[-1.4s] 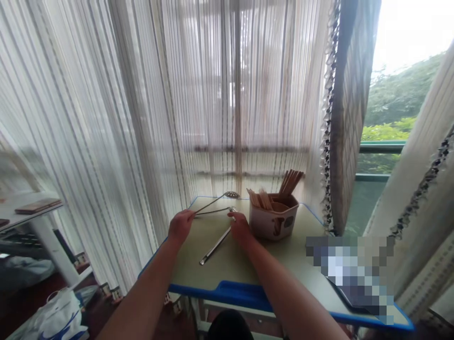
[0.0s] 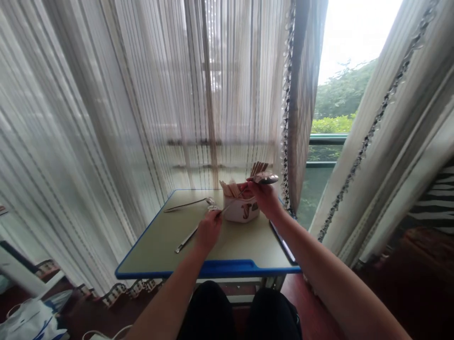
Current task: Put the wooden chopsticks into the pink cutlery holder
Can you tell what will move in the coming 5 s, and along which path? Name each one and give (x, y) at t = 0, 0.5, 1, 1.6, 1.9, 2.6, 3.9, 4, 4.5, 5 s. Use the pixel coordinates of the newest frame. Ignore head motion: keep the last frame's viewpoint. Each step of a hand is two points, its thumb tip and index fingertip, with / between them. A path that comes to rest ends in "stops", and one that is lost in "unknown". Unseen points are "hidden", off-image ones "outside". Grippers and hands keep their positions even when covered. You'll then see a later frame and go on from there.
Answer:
steel slotted ladle: (246, 194) (278, 178) (277, 172) (266, 186) stops
left hand: (220, 216)/(222, 212) (235, 211)/(226, 202) (229, 209)/(224, 202) (229, 210)/(225, 204) (229, 210)/(225, 204) (228, 210)/(225, 204) (207, 220)/(204, 217) (203, 224)/(198, 224) (203, 223)/(197, 223) (193, 207)/(192, 199)
right hand: (249, 183)/(246, 181) (290, 169)/(286, 168) (289, 161)/(286, 161) (268, 183)/(267, 184) (266, 186)/(264, 186) (264, 186)/(262, 184) (241, 216)/(240, 211) (233, 223)/(230, 219) (234, 229)/(230, 228) (233, 230)/(229, 227)

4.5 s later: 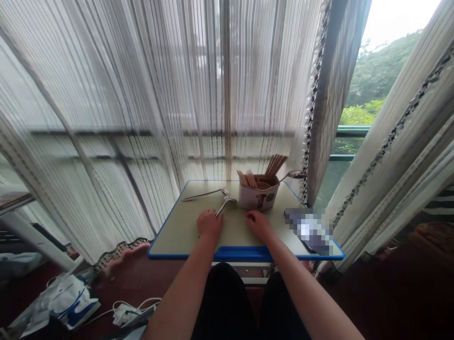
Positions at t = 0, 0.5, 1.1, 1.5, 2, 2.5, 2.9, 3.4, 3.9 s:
steel slotted ladle: (206, 194) (206, 194) (208, 196) (215, 193) (235, 210) (281, 185) (293, 169) (285, 177) (286, 175)
left hand: (220, 214)/(214, 213) (208, 198)/(207, 190) (209, 197)/(210, 198) (213, 196)/(216, 195) (233, 215)/(236, 209) (255, 205)/(252, 194) (248, 205)/(240, 194) stops
right hand: (250, 220)/(246, 218) (250, 221)/(246, 217) (248, 221)/(245, 220) (241, 214)/(239, 211) (241, 207)/(236, 203) (291, 178)/(282, 177) (299, 160)/(293, 162) (288, 171)/(289, 172) (291, 170)/(290, 173)

